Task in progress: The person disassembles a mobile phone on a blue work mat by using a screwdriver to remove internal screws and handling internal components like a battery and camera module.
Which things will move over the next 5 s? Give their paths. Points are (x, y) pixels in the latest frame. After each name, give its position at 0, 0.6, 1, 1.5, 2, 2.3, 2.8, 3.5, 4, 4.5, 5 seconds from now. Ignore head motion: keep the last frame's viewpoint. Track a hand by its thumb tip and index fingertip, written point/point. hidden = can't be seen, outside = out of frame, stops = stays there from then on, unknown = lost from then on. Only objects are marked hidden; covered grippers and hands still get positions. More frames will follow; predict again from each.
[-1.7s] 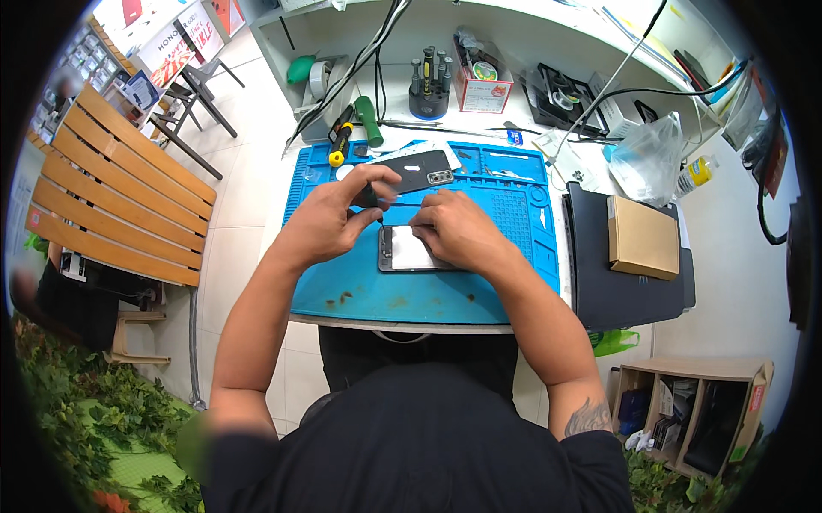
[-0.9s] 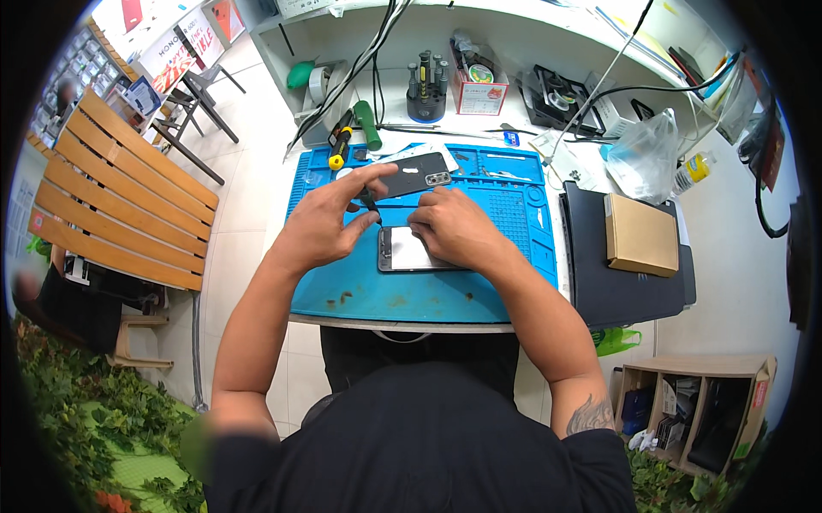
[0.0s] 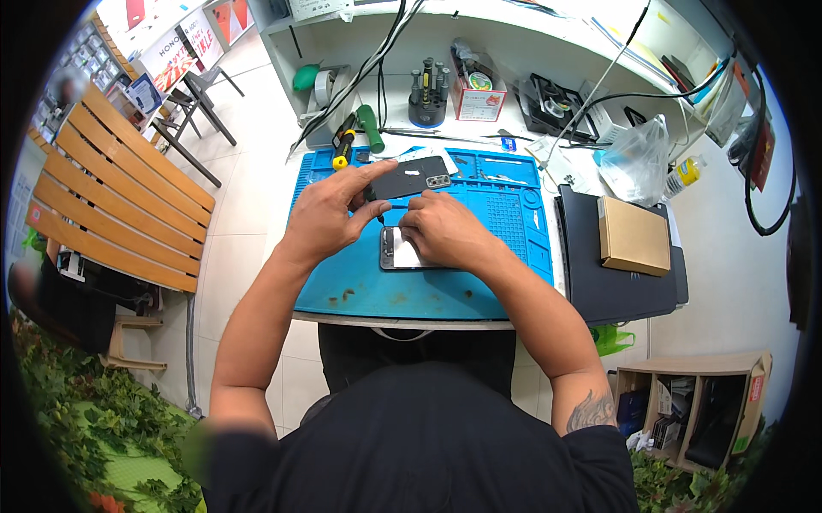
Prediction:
black and green precision screwdriver: (369, 196) (347, 193) (344, 190) (355, 196) (361, 200) (372, 203) stops
left hand: (378, 213)/(394, 161) (372, 206)/(349, 145) (370, 200)/(341, 146) (376, 204)/(352, 151) (384, 211)/(366, 157) (388, 220)/(401, 172) (388, 215)/(394, 183) (392, 208)/(399, 175) (382, 213)/(404, 171) stops
right hand: (408, 230)/(411, 232) (395, 233)/(394, 222) (398, 207)/(397, 200) (400, 172)/(407, 170) (418, 249)/(419, 233) (419, 252)/(418, 235) (419, 252)/(417, 235) (419, 252)/(417, 234) (427, 236)/(418, 235) (422, 234)/(418, 236) (420, 234)/(417, 236)

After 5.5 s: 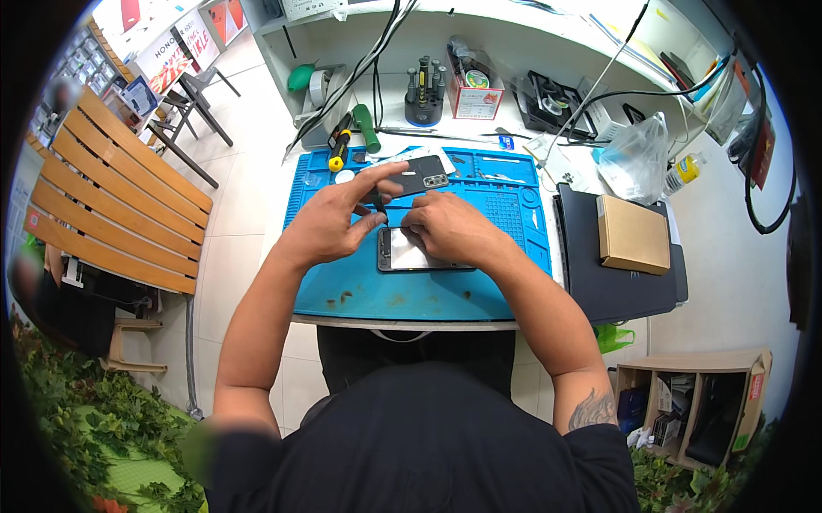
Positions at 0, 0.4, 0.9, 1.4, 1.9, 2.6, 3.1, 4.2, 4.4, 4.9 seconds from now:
black and green precision screwdriver: (376, 200) (357, 193) (338, 199) (324, 227) (345, 243) (370, 250) (364, 236) (364, 240) stops
left hand: (386, 220)/(402, 169) (381, 210)/(368, 150) (364, 208)/(338, 153) (353, 235)/(318, 181) (370, 255)/(346, 198) (383, 263)/(395, 226) (383, 249)/(388, 217) (381, 256)/(397, 214) (375, 251)/(388, 209) (373, 259)/(390, 213)
right hand: (418, 231)/(415, 234) (407, 235)/(406, 229) (397, 228)/(397, 228) (397, 232)/(396, 228) (399, 176)/(408, 176) (418, 233)/(406, 224) (423, 251)/(407, 228) (406, 262)/(403, 245) (389, 276)/(392, 264) (374, 275)/(383, 265)

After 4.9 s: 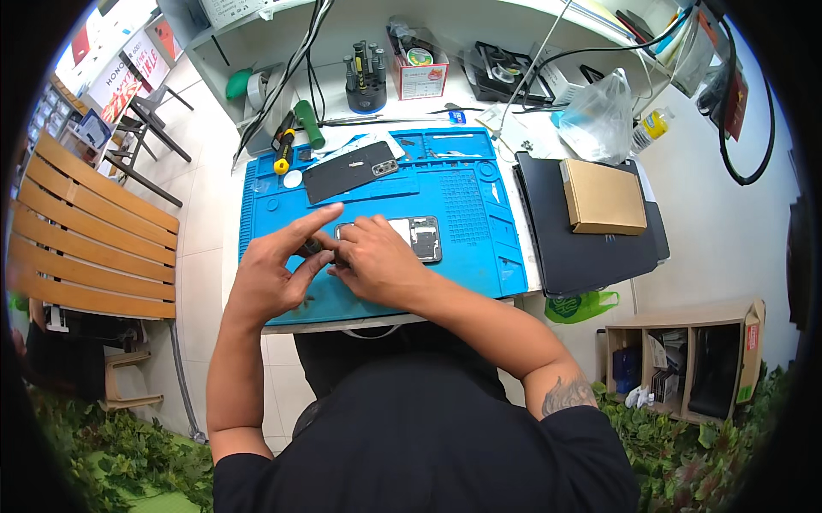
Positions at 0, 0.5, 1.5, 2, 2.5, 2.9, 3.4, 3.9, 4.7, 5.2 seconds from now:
black and green precision screwdriver: (313, 246) (307, 244) (262, 254) (255, 257) (257, 257) (315, 234) (313, 237) (303, 221) (316, 219) (303, 223)
left hand: (328, 259)/(337, 209) (331, 263)/(324, 195) (295, 252)/(246, 206) (286, 255)/(239, 212) (272, 249)/(242, 206) (341, 278)/(332, 223) (336, 283)/(334, 229) (309, 239)/(318, 206) (308, 227)/(317, 204) (324, 237)/(283, 174)
right hand: (335, 274)/(343, 262) (357, 275)/(358, 251) (346, 264)/(346, 259) (353, 165)/(359, 156) (429, 220)/(423, 177) (444, 266)/(434, 213) stops

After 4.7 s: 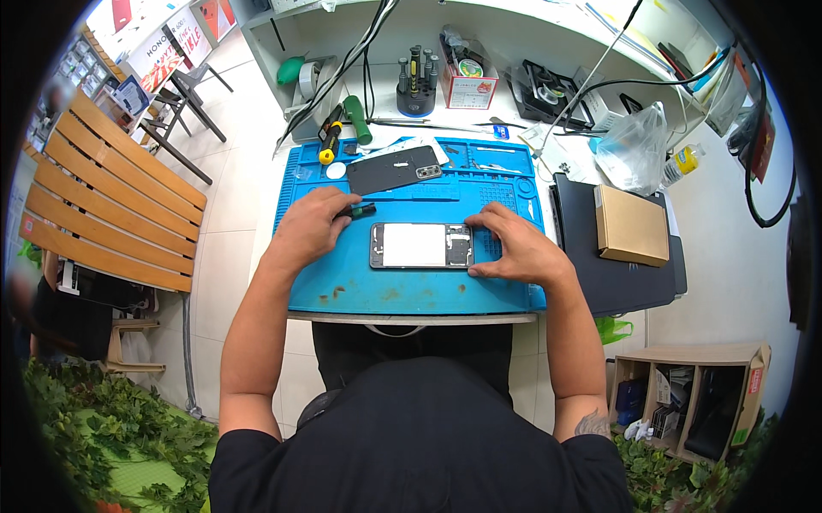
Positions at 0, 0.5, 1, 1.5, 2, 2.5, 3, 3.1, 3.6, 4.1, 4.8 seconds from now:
black and green precision screwdriver: (355, 213) (345, 215) (349, 217) (367, 227) (373, 227) (369, 218) (363, 223) (366, 225) (368, 225) stops
left hand: (346, 220)/(357, 199) (363, 231)/(332, 164) (369, 237)/(354, 176) (376, 243)/(390, 201) (388, 239)/(397, 203) (384, 235)/(389, 196) (377, 238)/(385, 207) (375, 239)/(387, 210) (381, 241)/(391, 207) (391, 245)/(391, 211) (386, 243)/(389, 216)

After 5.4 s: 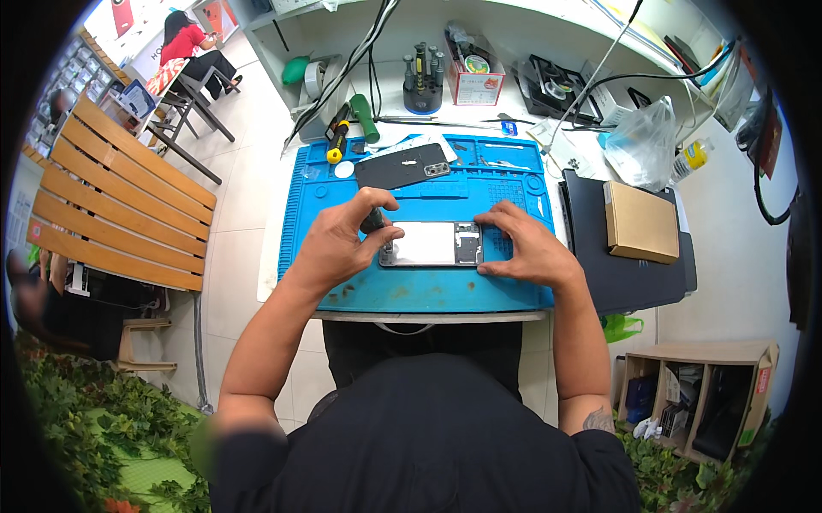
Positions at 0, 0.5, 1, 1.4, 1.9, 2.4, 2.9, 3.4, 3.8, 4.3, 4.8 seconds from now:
black and green precision screwdriver: (375, 221) (376, 221) hidden hidden hidden hidden hidden (384, 232) (384, 232) (386, 235) (387, 238)
left hand: (387, 234)/(388, 204) (391, 237)/(381, 218) (378, 237)/(372, 228) (381, 236)/(373, 227) (378, 237)/(370, 225) (382, 239)/(378, 227) (393, 233)/(397, 226) (379, 241)/(375, 230) (377, 241)/(368, 230) (379, 241)/(365, 230) (379, 233)/(378, 222)
right hand: (485, 274)/(480, 223) (489, 272)/(484, 222) (483, 274)/(481, 224) (488, 274)/(483, 223) (486, 273)/(482, 223) (486, 275)/(481, 225) (486, 273)/(482, 222) (485, 274)/(481, 223) (485, 272)/(482, 222) (485, 271)/(483, 223) (390, 252)/(399, 249)

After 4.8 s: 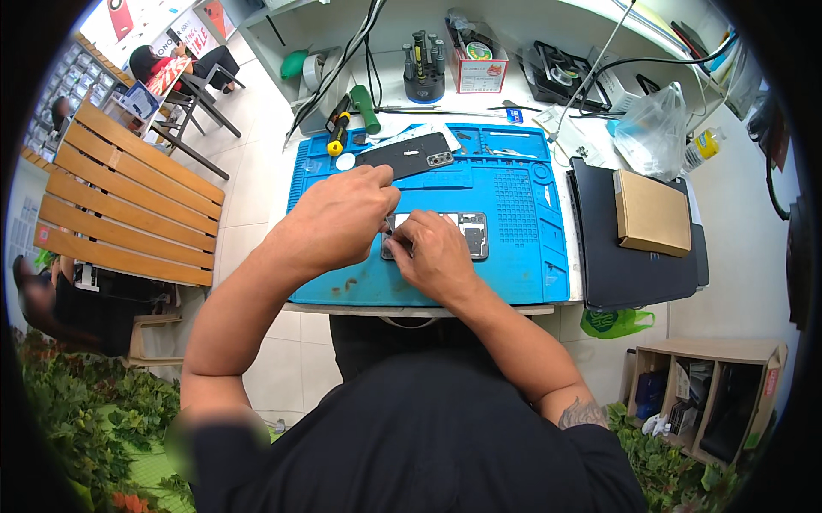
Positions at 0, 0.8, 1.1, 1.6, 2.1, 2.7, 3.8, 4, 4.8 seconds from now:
black and green precision screwdriver: (385, 231) (389, 228) (388, 226) (390, 224) hidden hidden hidden (388, 206) (395, 235)
left hand: (377, 226)/(375, 215) (382, 231)/(378, 219) (376, 232)/(373, 222) (383, 229)/(377, 219) (375, 227)/(365, 218) (378, 229)/(370, 220) (397, 215)/(407, 190) (398, 218)/(408, 182) (398, 230)/(412, 185)
right hand: (390, 244)/(399, 242) (393, 245)/(395, 239) (391, 243)/(399, 244) (391, 244)/(397, 244) (402, 245)/(406, 241) (417, 245)/(417, 244) (408, 248)/(412, 239) (406, 246)/(410, 239) (404, 244)/(409, 232)

